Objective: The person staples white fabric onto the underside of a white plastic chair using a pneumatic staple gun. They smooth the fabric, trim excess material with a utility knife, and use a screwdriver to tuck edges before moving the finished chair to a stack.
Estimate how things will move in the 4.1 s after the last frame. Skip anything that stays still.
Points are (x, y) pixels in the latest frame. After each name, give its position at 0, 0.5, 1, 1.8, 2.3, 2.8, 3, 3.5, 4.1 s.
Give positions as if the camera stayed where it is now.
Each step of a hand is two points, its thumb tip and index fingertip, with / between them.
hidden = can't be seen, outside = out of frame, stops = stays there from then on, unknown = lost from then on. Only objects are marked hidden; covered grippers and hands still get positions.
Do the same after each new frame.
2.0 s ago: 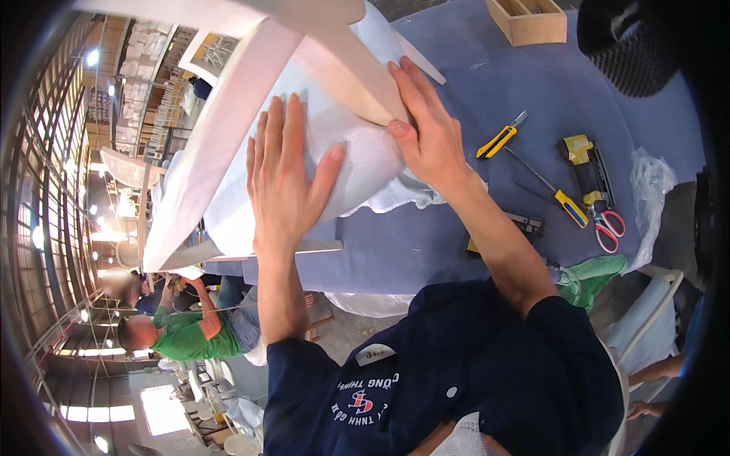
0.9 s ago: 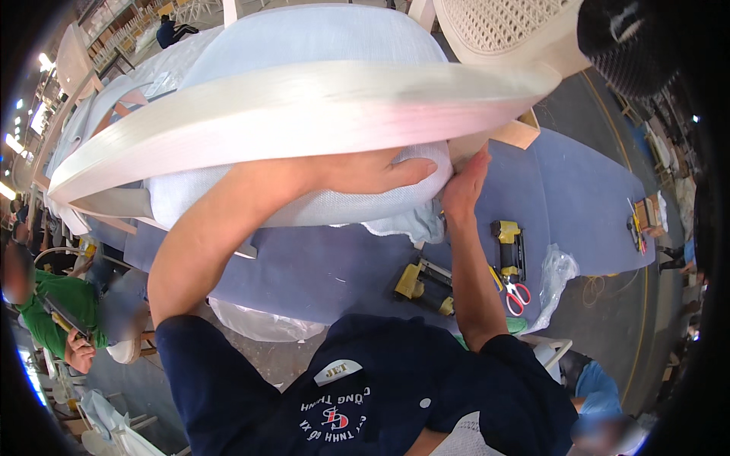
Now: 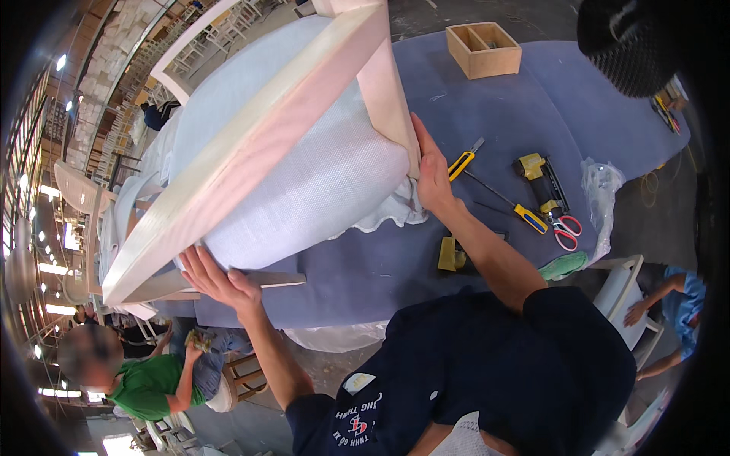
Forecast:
yellow and black pneumatic staple gun: (541, 182) (541, 182) (541, 182) (541, 182) (541, 182) (536, 180) (537, 183) (551, 180) (513, 178)
left hand: (227, 270)/(196, 244) (203, 217)/(169, 212) (322, 168)/(255, 149) (268, 190)/(223, 162) (291, 183)/(243, 145) (307, 172)/(252, 133) (306, 172)/(251, 134) (288, 171)/(240, 135) (313, 171)/(263, 128)
right hand: (428, 154)/(416, 117) (345, 156)/(352, 119) (352, 163)/(355, 119) (492, 227)/(493, 211) (502, 230)/(504, 211) (535, 204)/(542, 182) (532, 199)/(538, 172) (544, 195)/(552, 169) (510, 190)/(501, 165)

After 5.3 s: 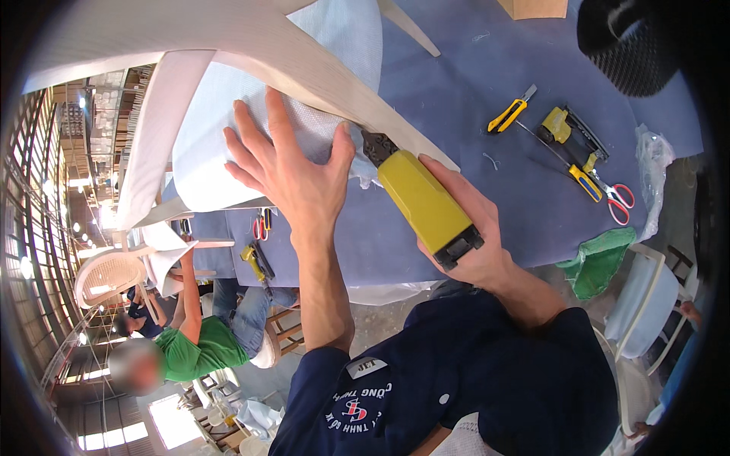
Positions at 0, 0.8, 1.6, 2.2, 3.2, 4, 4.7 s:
yellow and black pneumatic staple gun with air hose: (427, 205) (407, 193) (407, 192) (408, 194) (434, 211) (590, 119) (592, 115)
left hand: (342, 133)/(273, 92) (345, 136)/(276, 93) (345, 136)/(276, 95) (345, 133)/(275, 95) (348, 138)/(282, 97) (302, 159)/(253, 152) (337, 153)/(269, 144)
right hand: (421, 230)/(426, 163) (403, 219)/(409, 152) (404, 222)/(409, 148) (405, 224)/(408, 150) (434, 232)/(434, 167) (580, 124)/(571, 89) (481, 106)/(481, 62)

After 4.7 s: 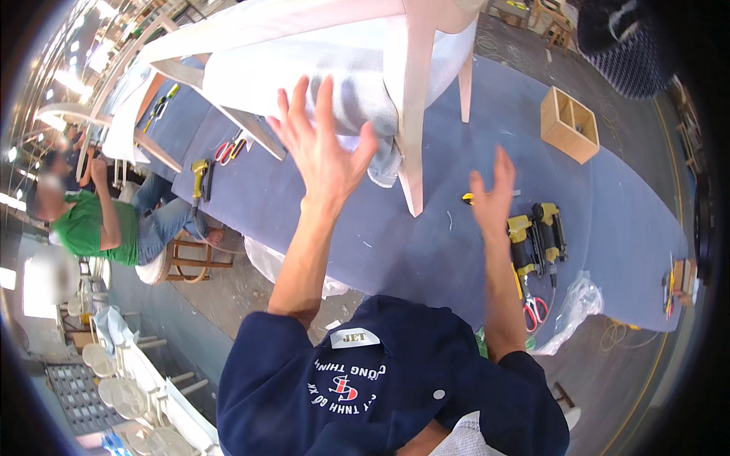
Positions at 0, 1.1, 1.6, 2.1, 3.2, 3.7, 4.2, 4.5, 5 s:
white wooden armchair with cane back and fabric seat: (336, 68) (363, 43) (310, 37) (318, 76) (357, 71) (374, 67) stops
long screwdriver with yellow and black handle: (517, 280) (517, 280) (517, 280) (517, 280) (517, 280) (517, 280) (517, 280) (517, 265) (522, 302)
left hand: (363, 129)/(328, 84) (196, 25)/(221, 11) (166, 54)/(176, 36) (129, 72)/(147, 53) (203, 112)/(203, 104) (352, 168)/(294, 144) (339, 147)/(279, 139) (324, 155)/(275, 139) (317, 142)/(271, 131)
right hand: (476, 175)/(499, 147) (521, 46)/(511, 44) (467, 52)/(454, 61) (435, 141)/(444, 131) (363, 178)/(366, 163) (404, 151)/(411, 117) (483, 261)/(490, 251) (497, 278)/(505, 268) (493, 310)/(503, 297)

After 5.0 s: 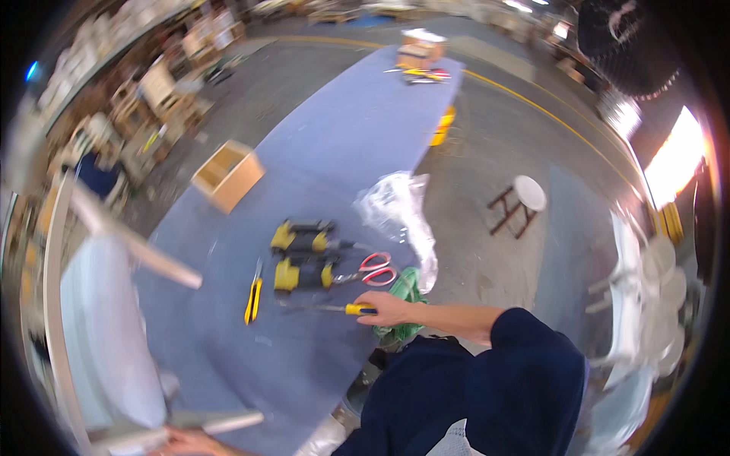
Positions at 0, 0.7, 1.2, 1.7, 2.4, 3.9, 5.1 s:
long screwdriver with yellow and black handle: (336, 308) (227, 366) (217, 355) (212, 342) (200, 340) (193, 328) (198, 330)
left hand: (159, 422)/(145, 443) (165, 399)/(149, 438) (165, 397)/(148, 437) (165, 396)/(147, 436) (166, 396)/(149, 436) (167, 400)/(151, 437) (169, 401)/(151, 440)
right hand: (361, 318)/(353, 304) (274, 344)/(248, 341) (263, 327)/(239, 330) (254, 309)/(232, 318) (239, 298)/(213, 315) (220, 291)/(201, 296) (221, 296)/(204, 299)

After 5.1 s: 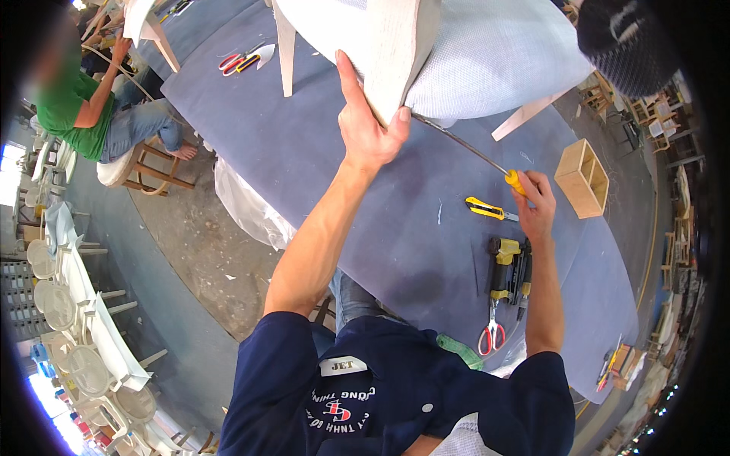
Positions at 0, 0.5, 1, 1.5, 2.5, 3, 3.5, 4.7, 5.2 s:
long screwdriver with yellow and black handle: (485, 158) (489, 159) (491, 160) (481, 162) (478, 175) (428, 287) (412, 321) (426, 292) (426, 292)
left hand: (407, 106)/(330, 57) (410, 106)/(329, 59) (408, 106)/(325, 58) (407, 107)/(323, 61) (408, 109)/(325, 62) (362, 190)/(350, 160) (368, 293)/(376, 276) (415, 110)/(331, 57) (399, 97)/(330, 58)
right hand: (514, 190)/(518, 173) (516, 190)/(521, 175) (523, 190)/(526, 178) (508, 196)/(512, 178) (509, 198)/(480, 207) (451, 313)/(423, 312) (436, 340)/(424, 342) (431, 105)/(451, 36) (418, 96)/(447, 39)

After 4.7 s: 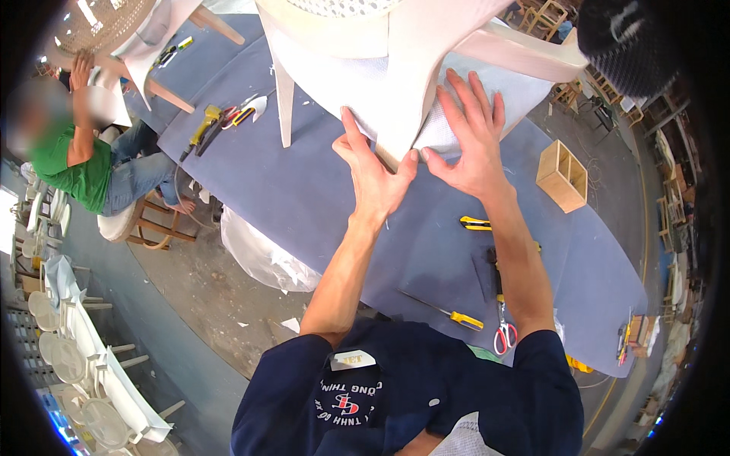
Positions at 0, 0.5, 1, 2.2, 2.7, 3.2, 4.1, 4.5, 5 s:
left hand: (411, 153)/(337, 115) (398, 145)/(337, 116) (389, 184)/(353, 147) (344, 203)/(335, 178) (380, 194)/(373, 168) (371, 162)/(365, 159) (332, 141)/(316, 145) (333, 140)/(319, 144) (335, 136)/(327, 136)
right hand: (426, 149)/(437, 91) (415, 143)/(434, 94) (429, 187)/(433, 172) (400, 174)/(408, 172) (404, 159)/(402, 147) (392, 169)/(392, 145) (348, 161)/(353, 150) (488, 258)/(498, 248) (524, 259)/(535, 248)

